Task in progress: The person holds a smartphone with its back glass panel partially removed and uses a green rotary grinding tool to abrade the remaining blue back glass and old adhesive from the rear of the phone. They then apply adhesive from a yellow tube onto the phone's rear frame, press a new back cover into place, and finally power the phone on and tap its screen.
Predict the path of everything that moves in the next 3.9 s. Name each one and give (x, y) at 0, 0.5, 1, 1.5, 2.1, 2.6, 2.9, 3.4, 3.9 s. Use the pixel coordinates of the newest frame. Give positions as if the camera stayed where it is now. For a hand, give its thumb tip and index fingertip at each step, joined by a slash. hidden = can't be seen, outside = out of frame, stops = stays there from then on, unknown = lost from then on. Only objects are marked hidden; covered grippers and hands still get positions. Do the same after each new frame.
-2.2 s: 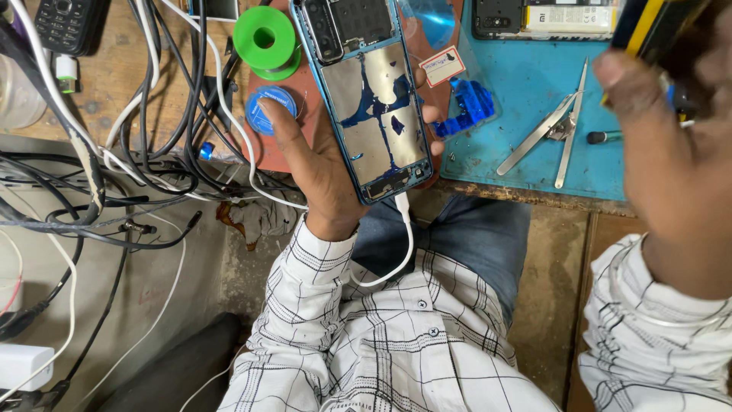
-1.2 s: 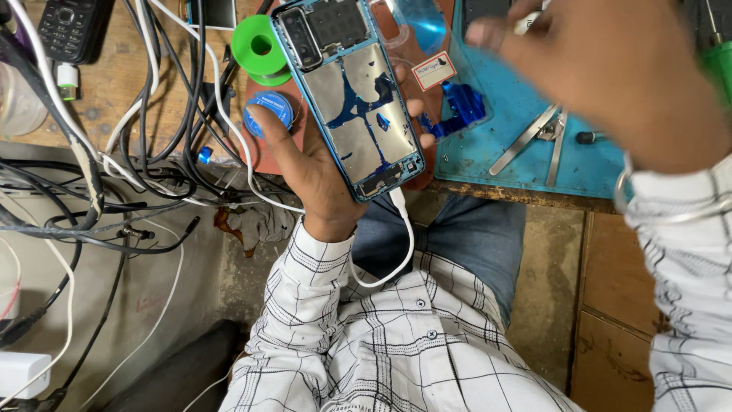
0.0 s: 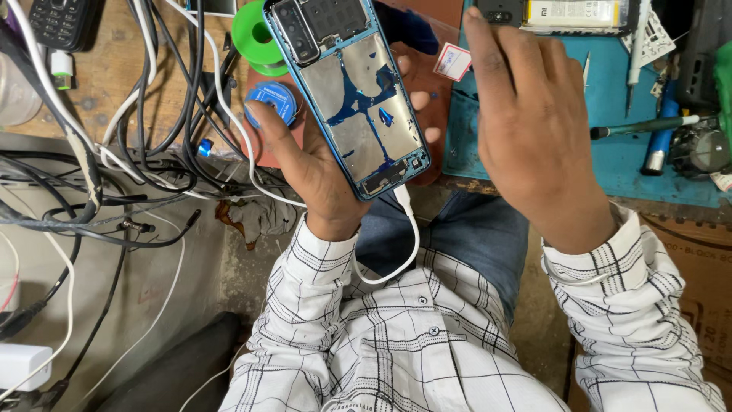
blue smartphone: (349, 92) (349, 91) (344, 91) (347, 87) (348, 88) (347, 91) (387, 104) (433, 110) (433, 111)
translucent blue back cover with sticker: (446, 55) (464, 50) (433, 66) (364, 87) (361, 85) (361, 88) (390, 103) (433, 112) (433, 117)
left hand: (244, 116)/(365, 58) (246, 110)/(370, 57) (279, 97)/(356, 65) (297, 96)/(364, 61) (303, 103)/(341, 67) (300, 103)/(364, 73) (344, 96)/(380, 65) (392, 120)/(411, 92) (397, 117)/(419, 100)
right hand: (489, 89)/(475, 23) (468, 102)/outside (427, 157)/(461, 76) (354, 179)/(385, 107) (360, 172)/(383, 104) (361, 173)/(382, 110) (425, 94)/(463, 29) (400, 83)/(449, 24) (433, 18)/(442, 40)

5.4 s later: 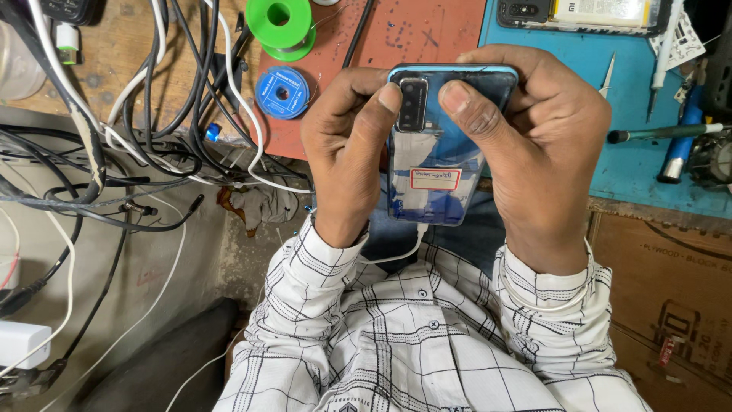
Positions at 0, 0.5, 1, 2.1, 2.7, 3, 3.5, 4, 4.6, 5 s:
blue smartphone: (441, 143) (446, 138) (445, 139) (400, 115) (419, 81) (422, 87) (414, 88) (415, 94) (408, 97) (407, 96)
translucent blue back cover with sticker: (441, 149) (446, 144) (444, 145) (412, 110) hidden hidden hidden hidden hidden hidden
white charging cable: (403, 255) (401, 250) (403, 261) (414, 334) (410, 314) (405, 311) (408, 306) (407, 299) stops
left hand: (385, 97)/(396, 103) (448, 150)/(418, 105) (445, 152)/(428, 130) (368, 113)/(455, 77) (415, 143)/(400, 98) (417, 149)/(399, 99) (416, 149)/(403, 93) (418, 151)/(403, 94) (412, 156)/(398, 102) (412, 156)/(398, 102)
right hand: (453, 90)/(462, 63) (467, 89)/(475, 62) (474, 82)/(474, 53) (478, 190)/(448, 174) (508, 183)/(482, 153) (454, 167)/(488, 98) (454, 166)/(476, 102) (452, 161)/(474, 101) (447, 166)/(472, 104) (448, 166)/(471, 103)

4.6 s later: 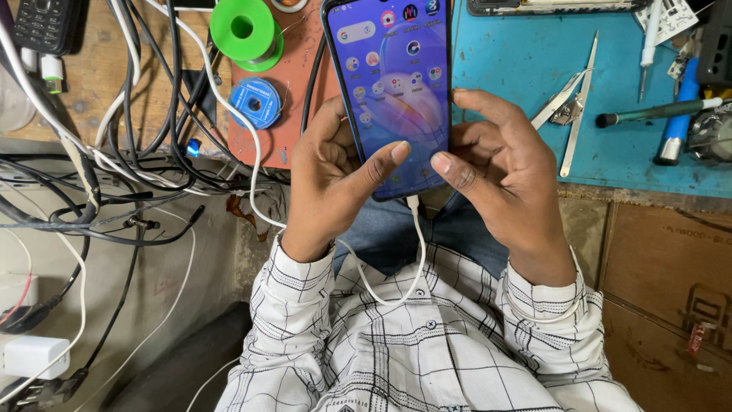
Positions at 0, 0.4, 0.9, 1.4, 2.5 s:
blue smartphone: (392, 94) (392, 93) (398, 81) (377, 83) (363, 84)
white charging cable: (405, 299) (405, 298) (395, 315) (386, 319) (392, 317)
left hand: (401, 153)/(383, 100) (401, 153)/(383, 100) (331, 111)/(378, 76) (321, 109)/(366, 78) (309, 110)/(360, 85)
right hand: (439, 161)/(459, 95) (440, 161)/(458, 95) (436, 148)/(453, 79) (466, 133)/(464, 96) (448, 161)/(452, 150)

